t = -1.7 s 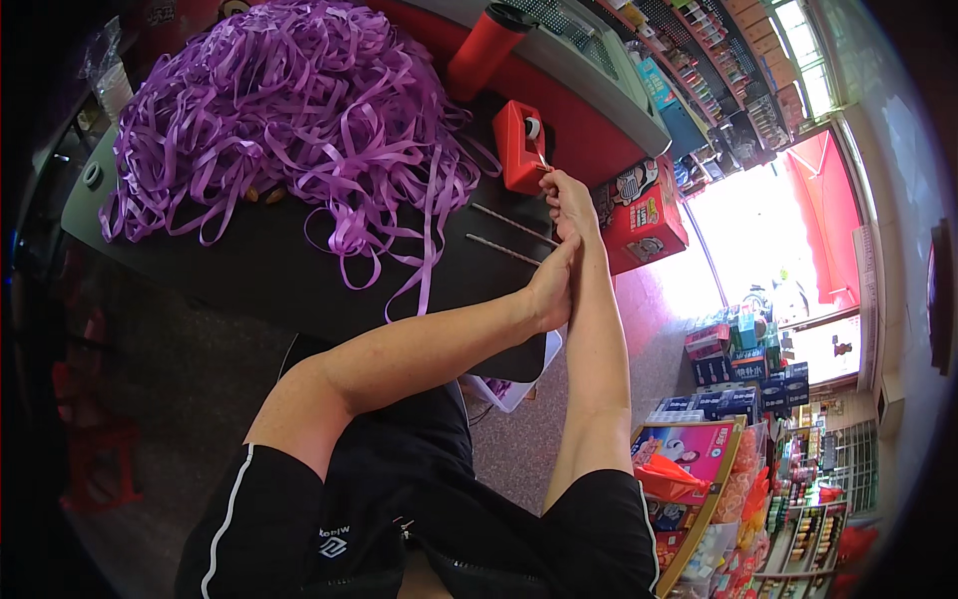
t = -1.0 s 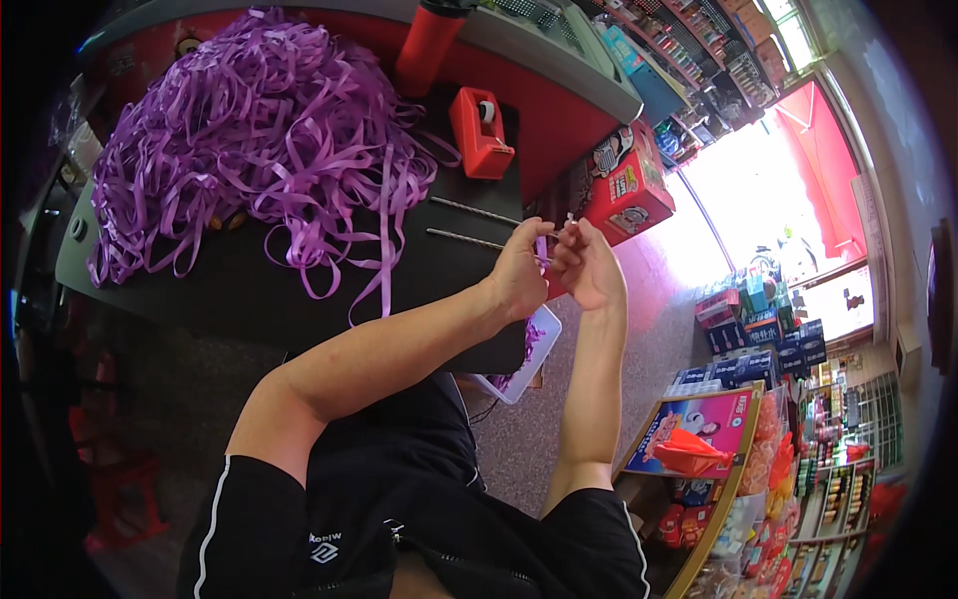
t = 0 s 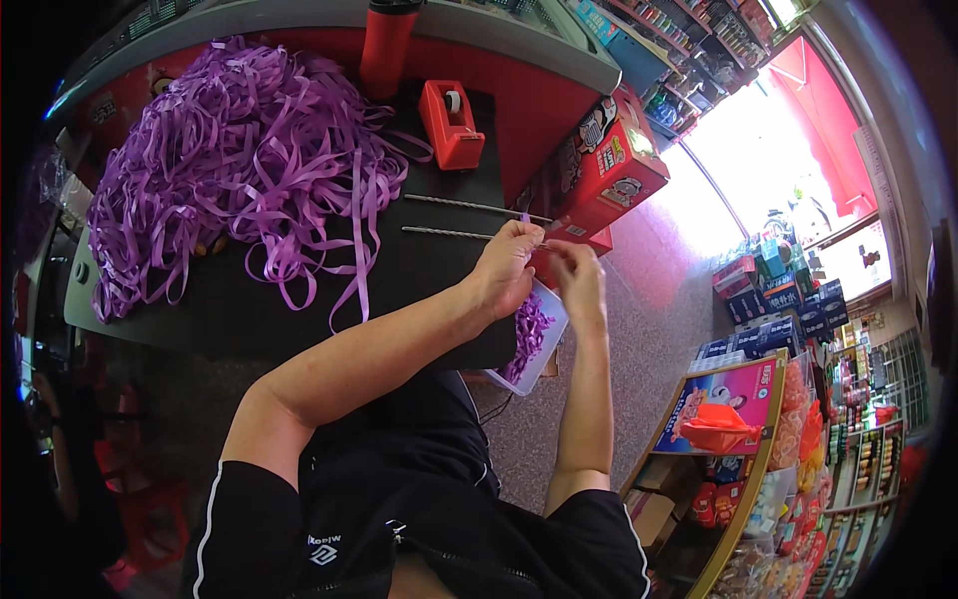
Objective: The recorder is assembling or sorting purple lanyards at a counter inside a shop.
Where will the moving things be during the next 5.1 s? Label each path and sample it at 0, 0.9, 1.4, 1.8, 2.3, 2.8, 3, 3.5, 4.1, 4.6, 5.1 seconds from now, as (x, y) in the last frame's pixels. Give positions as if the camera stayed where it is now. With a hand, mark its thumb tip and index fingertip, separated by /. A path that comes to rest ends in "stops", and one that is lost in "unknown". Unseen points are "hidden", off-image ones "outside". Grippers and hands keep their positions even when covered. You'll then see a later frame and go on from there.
left hand: (542, 232)/(537, 230) (510, 203)/(525, 210) (511, 200)/(527, 208) (511, 200)/(529, 209) (514, 201)/(531, 208) (511, 201)/(524, 213) unknown
right hand: (560, 251)/(558, 240) (544, 223)/(538, 228) (530, 226)/(529, 234) (529, 229)/(530, 234) (526, 231)/(535, 232) (546, 231)/(527, 236) (551, 234)/(536, 237) (516, 237)/(502, 232) (523, 243)/(511, 237) (546, 222)/(519, 231) (560, 225)/(542, 239)

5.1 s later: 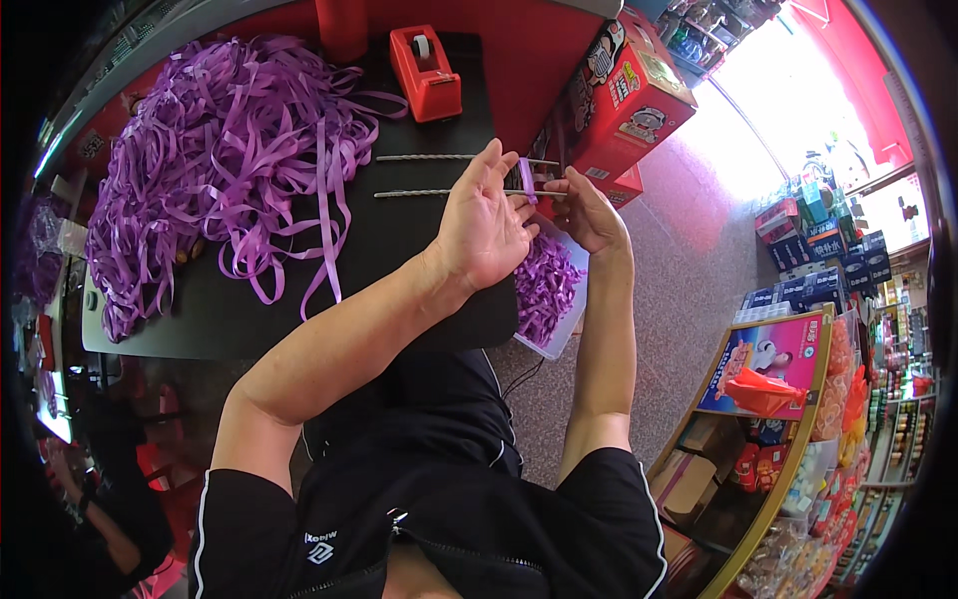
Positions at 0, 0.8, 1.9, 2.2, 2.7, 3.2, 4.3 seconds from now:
left hand: (490, 142)/(525, 159) (489, 141)/(521, 158) (495, 143)/(523, 156) (494, 144)/(521, 158) (563, 181)/(562, 177) (506, 197)/(492, 144) (510, 201)/(495, 147)
right hand: (571, 168)/(553, 186) (516, 182)/(502, 181) (532, 178)/(545, 180) (538, 177)/(542, 185) (539, 172)/(532, 183) (524, 158)/(519, 164) (548, 190)/(550, 200)

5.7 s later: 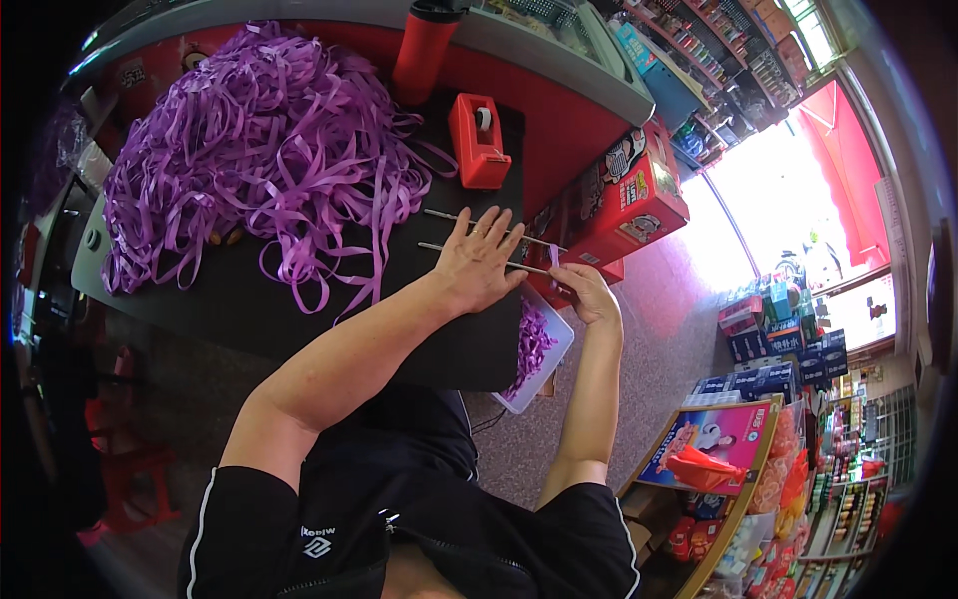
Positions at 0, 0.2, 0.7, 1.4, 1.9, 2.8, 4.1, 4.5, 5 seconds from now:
purple ribbon wound into a small bundle: (554, 262) (554, 261) (556, 262) (560, 265) (582, 289) (511, 400) hidden hidden hidden
long purple ribbon loop: (374, 277) (374, 277) (374, 277) (374, 277) (374, 277) (359, 307) (548, 412) (573, 311) (563, 278)
right hand: (554, 268)/(547, 274) (568, 243)/(564, 237) (566, 246)/(555, 246) (568, 249)/(560, 243) (595, 273)/(588, 271) (377, 302)/(386, 292) (560, 402)/(541, 390) (583, 307)/(579, 295) (571, 252)/(572, 249)

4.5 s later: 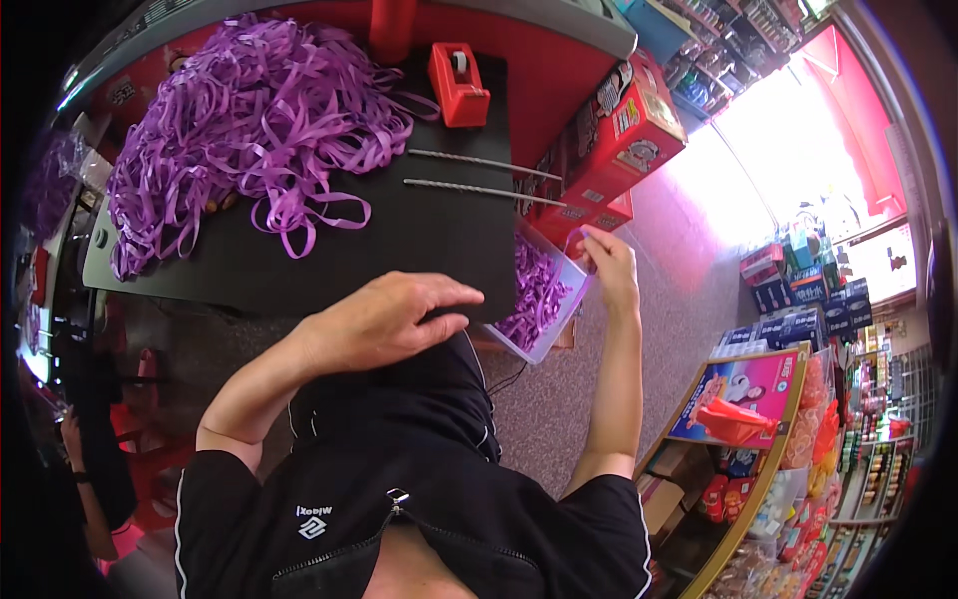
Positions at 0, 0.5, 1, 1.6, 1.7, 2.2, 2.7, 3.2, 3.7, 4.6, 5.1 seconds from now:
long purple ribbon loop: (576, 243) (560, 207) (545, 188) (540, 191) (538, 190) (533, 201) (520, 221) (515, 227) (522, 222) (510, 213) (500, 214)
left hand: (461, 326)/(479, 299) (519, 161)/(520, 162) (542, 170)/(544, 165) (538, 174)/(533, 171) (536, 173)/(531, 172) (539, 178)/(532, 175) (536, 174)/(528, 170) (532, 170)/(526, 165) (534, 169)/(526, 163) stops
right hand: (587, 239)/(583, 229) (567, 184)/(569, 182) (543, 195)/(551, 194) (558, 196)/(549, 188) (552, 191)/(542, 179) (520, 204)/(512, 203) (500, 262)/(499, 259) (488, 289)/(485, 286) (516, 290)/(515, 282) (493, 252)/(495, 250) (479, 257)/(473, 255)

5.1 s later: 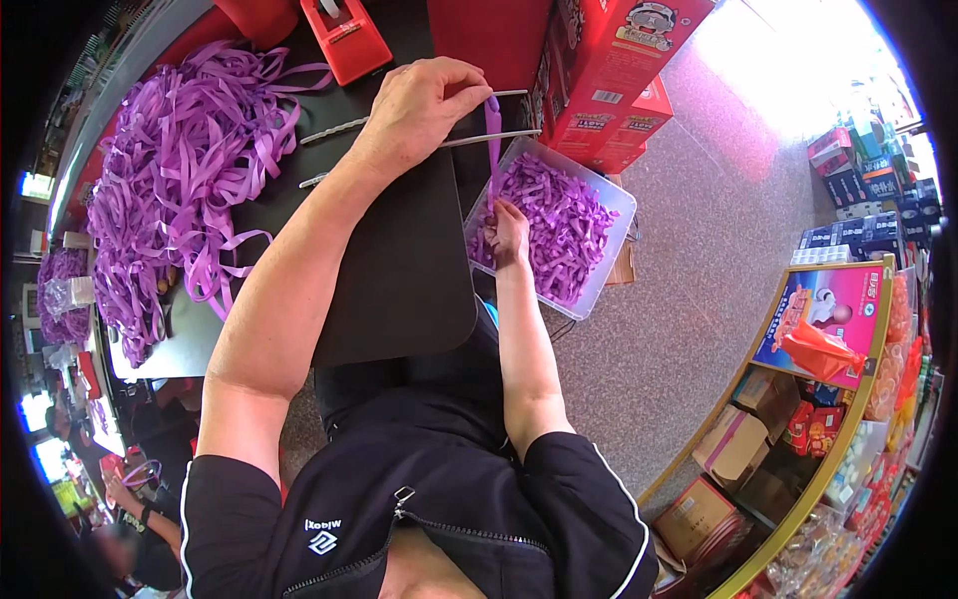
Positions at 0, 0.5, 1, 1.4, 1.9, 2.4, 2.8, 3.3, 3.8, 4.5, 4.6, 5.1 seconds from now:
long purple ribbon loop: (494, 150) (502, 140) (501, 153) (488, 165) (495, 176) (502, 185) (512, 200) (535, 255) (564, 183) (506, 31) (507, 46) (531, 128)
left hand: (484, 91)/(474, 86) (490, 90)/(479, 83) (496, 90)/(484, 81) (487, 89)/(475, 86) (484, 90)/(477, 85) (488, 89)/(479, 84) (493, 89)/(487, 88) (500, 91)/(497, 88) (509, 92)/(505, 91) (477, 113)/(499, 98) (475, 113)/(499, 99) (471, 109)/(490, 97)
right hand: (496, 200)/(489, 200) (495, 194)/(494, 194) (499, 211)/(504, 212) (480, 237)/(494, 229) (495, 268)/(501, 263) (504, 286)/(502, 281) (522, 330)/(524, 324) (534, 431)/(551, 413) (553, 420)/(569, 288) outside outside (506, 113)/(499, 111)

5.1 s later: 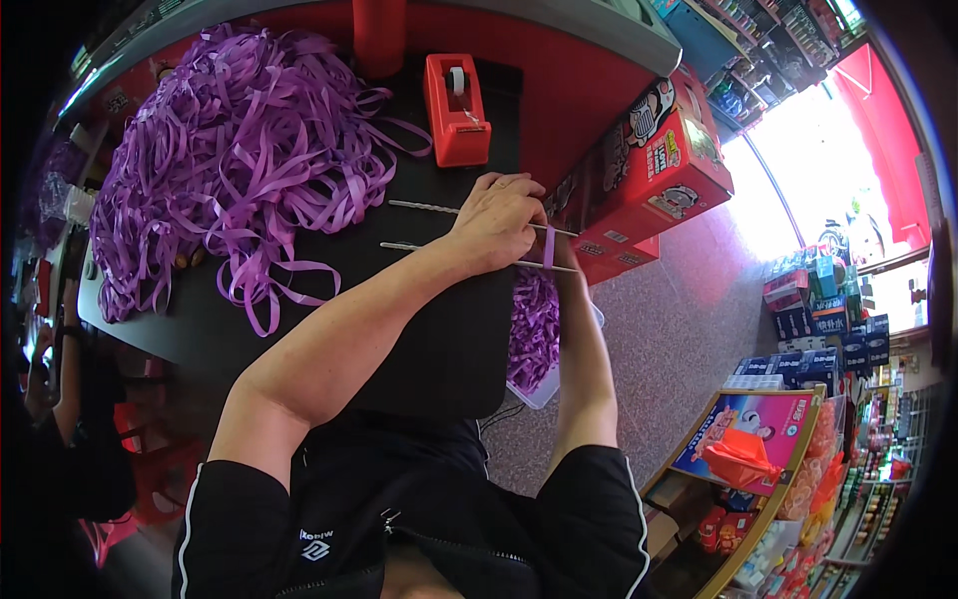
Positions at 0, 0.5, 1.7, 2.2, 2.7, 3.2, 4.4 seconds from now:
long purple ribbon loop: (548, 247) (539, 294) (561, 212) (558, 241) (556, 242) (567, 210) (548, 303)
left hand: (522, 228)/(538, 222) (527, 224)/(548, 217) stops
right hand: (524, 221)/(518, 215) (533, 371)/(529, 359) (591, 165)/(571, 160) (557, 207)/(543, 210) (551, 256)/(539, 252) (609, 165)/(587, 165) (546, 387)/(544, 372)

